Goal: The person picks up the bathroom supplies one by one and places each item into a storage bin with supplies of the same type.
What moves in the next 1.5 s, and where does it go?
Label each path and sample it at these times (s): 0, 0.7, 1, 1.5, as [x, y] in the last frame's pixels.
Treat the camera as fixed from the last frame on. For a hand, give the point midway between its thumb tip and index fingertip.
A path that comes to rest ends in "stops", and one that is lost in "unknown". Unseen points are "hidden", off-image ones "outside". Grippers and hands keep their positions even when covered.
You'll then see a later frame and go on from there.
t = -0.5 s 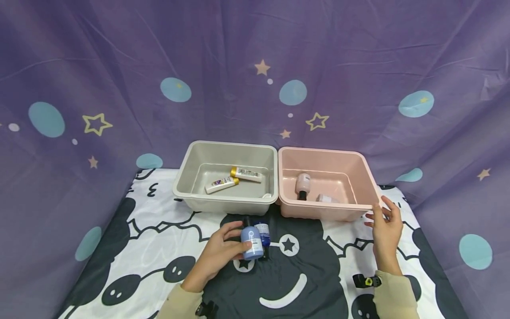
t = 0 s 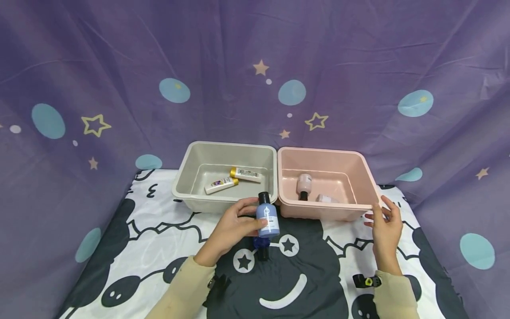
light blue bottle with black cap: [267, 217] [291, 177] [305, 164] [320, 153]
left hand: [257, 209] [281, 168] [296, 155] [313, 147]

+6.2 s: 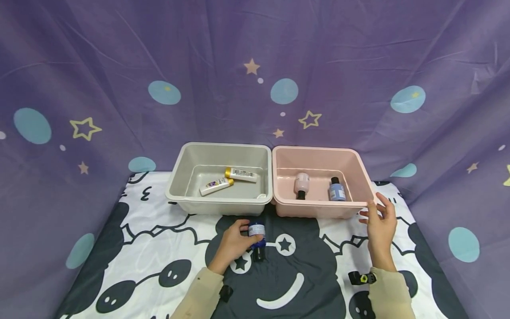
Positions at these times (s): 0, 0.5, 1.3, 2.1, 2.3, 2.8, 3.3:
dark blue bottle with black cap: [257, 238] [257, 239] [268, 231] [294, 176] [300, 165] [313, 154] [313, 182]
left hand: [250, 228] [249, 229] [258, 219] [283, 166] [292, 154] [306, 146] [301, 150]

